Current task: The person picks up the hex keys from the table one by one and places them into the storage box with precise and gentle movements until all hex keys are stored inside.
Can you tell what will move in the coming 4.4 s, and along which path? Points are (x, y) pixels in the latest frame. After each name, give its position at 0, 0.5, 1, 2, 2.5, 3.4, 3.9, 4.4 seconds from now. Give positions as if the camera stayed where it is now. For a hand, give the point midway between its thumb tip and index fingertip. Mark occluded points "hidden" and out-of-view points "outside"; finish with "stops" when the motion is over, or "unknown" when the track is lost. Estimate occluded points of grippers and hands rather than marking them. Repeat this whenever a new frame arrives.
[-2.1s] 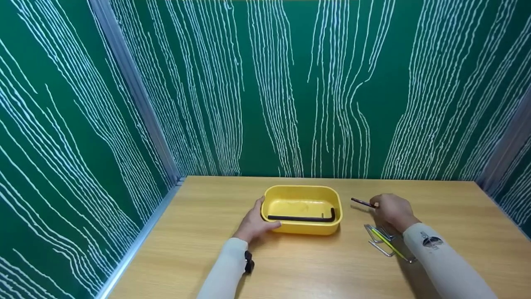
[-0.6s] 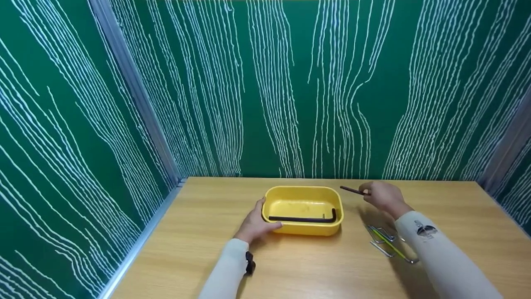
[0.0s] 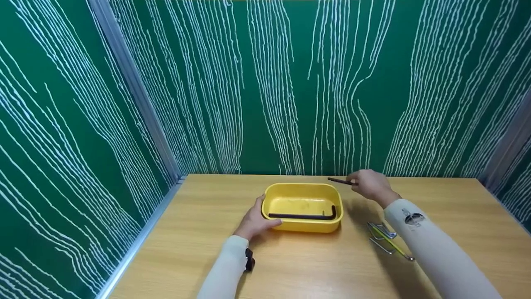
medium black hex key: (344, 182) (329, 181) (315, 177) (291, 183) (290, 188) (290, 200) (290, 207) (290, 209)
right hand: (359, 183) (344, 181) (332, 178) (308, 182) (306, 187) (306, 199) (305, 206) (305, 208)

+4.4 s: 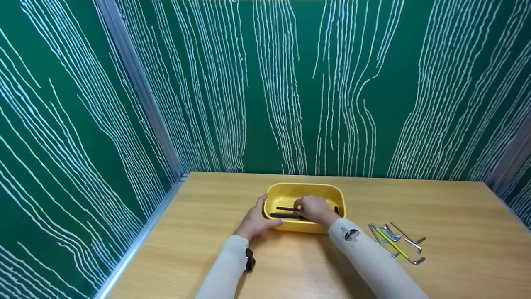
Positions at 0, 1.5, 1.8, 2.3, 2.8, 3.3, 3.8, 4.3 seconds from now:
medium black hex key: (292, 209) (292, 214) (292, 214) (302, 215) stops
right hand: (307, 208) (308, 212) (307, 208) (311, 201) (322, 192) (346, 187) (367, 190) (389, 196)

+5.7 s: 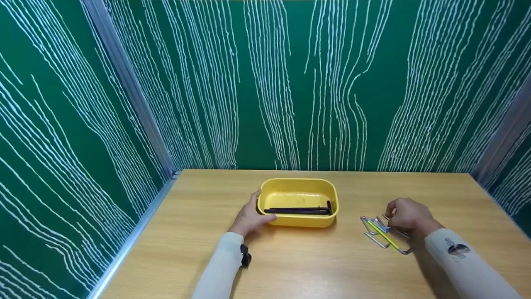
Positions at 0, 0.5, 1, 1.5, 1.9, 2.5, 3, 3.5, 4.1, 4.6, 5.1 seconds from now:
thin bronze hex key: (387, 218) (386, 217) (386, 213) (381, 204) (375, 199) (363, 196) (360, 195) (358, 195) (358, 193) (356, 194) (347, 192)
right hand: (398, 219) (396, 221) (396, 216) (391, 205) (385, 198) (374, 196) (370, 194) (369, 195) (368, 194) (365, 195) (356, 192)

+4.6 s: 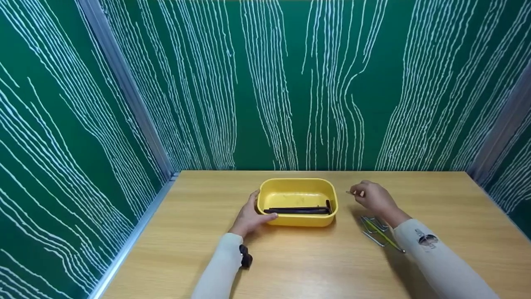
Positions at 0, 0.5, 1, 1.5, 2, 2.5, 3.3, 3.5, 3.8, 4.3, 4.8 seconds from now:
thin bronze hex key: (353, 194) (345, 192) (337, 190) (329, 192) (317, 194) (309, 198) (307, 205) (307, 208) (308, 210) (308, 211) hidden
right hand: (363, 194) (354, 192) (345, 190) (336, 191) (325, 193) (318, 198) (316, 205) (318, 207) (319, 209) stops

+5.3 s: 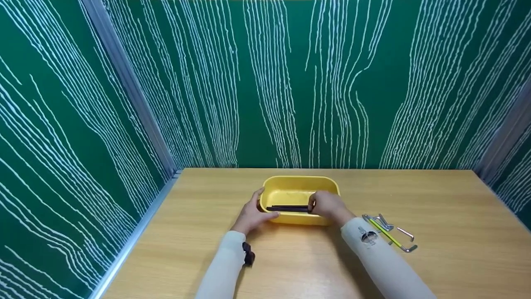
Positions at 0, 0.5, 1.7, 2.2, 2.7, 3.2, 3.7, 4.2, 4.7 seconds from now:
right hand: (322, 209) (321, 206) (343, 191) (362, 193) (382, 202) (394, 213) (397, 222) stops

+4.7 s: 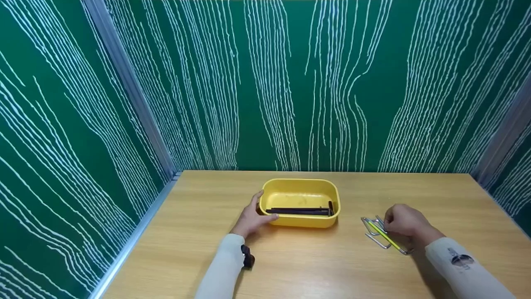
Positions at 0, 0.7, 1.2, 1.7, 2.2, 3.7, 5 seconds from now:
small silver hex key: (382, 223) (376, 208) (357, 199) (337, 196) (321, 197) (311, 210) hidden
right hand: (395, 226) (389, 212) (370, 201) (350, 198) (336, 201) (324, 211) (324, 209)

